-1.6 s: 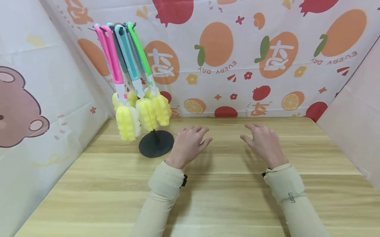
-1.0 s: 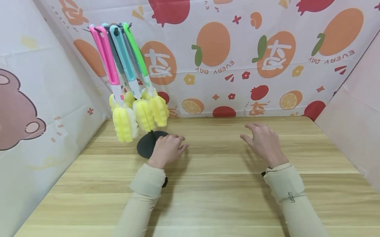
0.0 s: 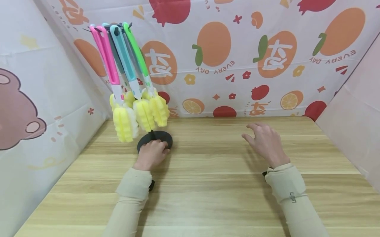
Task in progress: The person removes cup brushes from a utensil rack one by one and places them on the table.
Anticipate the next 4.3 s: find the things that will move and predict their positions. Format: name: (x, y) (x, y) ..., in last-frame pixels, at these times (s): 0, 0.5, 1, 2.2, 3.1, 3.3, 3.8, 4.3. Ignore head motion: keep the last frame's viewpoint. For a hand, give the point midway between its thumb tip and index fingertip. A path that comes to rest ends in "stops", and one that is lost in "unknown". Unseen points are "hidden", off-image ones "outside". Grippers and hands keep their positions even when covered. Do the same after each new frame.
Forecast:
left hand: (158, 150) (155, 151) (154, 154) (153, 158) (154, 160) stops
right hand: (236, 132) (237, 131) (236, 132) (237, 132) (229, 127) (228, 125) (222, 121) (214, 118)

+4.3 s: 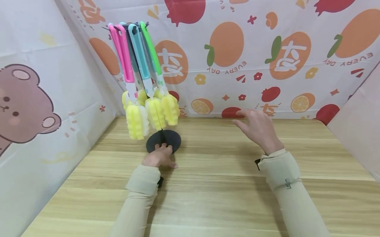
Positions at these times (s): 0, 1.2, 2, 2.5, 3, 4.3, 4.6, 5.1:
right hand: (226, 118) (201, 119) (187, 118) (182, 113) (179, 112) (163, 96) (160, 95) (156, 84)

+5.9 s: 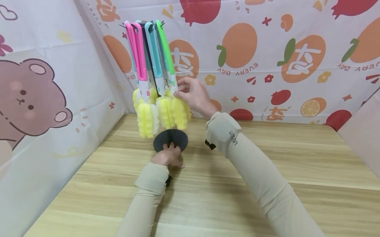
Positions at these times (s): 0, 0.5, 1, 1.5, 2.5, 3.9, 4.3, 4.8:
green-handled sponge cup brush: (172, 74) (176, 72) (179, 72) (184, 75) (196, 84) (203, 102) (206, 107) (206, 113)
right hand: (164, 89) (166, 85) (170, 86) (175, 89) (185, 96) (192, 111) (195, 115) (195, 121)

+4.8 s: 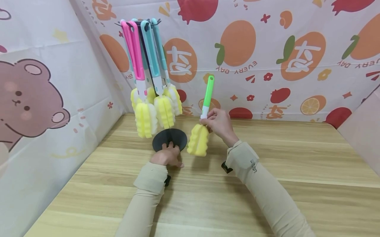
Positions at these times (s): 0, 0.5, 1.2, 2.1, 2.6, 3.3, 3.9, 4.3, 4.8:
green-handled sponge cup brush: (205, 113) (206, 119) (205, 128) (204, 136) (203, 139) (204, 143) (205, 146) stops
right hand: (193, 120) (194, 125) (194, 134) (194, 141) (194, 144) (194, 147) (195, 150) stops

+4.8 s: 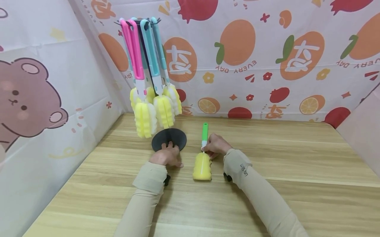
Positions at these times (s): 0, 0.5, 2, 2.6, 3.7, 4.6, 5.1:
right hand: (194, 151) (195, 147) (191, 135) (188, 132) (183, 125) (179, 119) (175, 116)

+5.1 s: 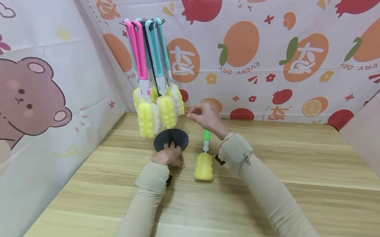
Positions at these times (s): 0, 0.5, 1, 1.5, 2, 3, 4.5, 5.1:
light blue-handled sponge cup brush: (160, 77) (160, 77) (160, 77) (160, 77) (160, 77) (163, 78) (167, 78) (171, 83)
right hand: (178, 116) (175, 112) (170, 106) (165, 100) (158, 91) (154, 92) (157, 95) (160, 99)

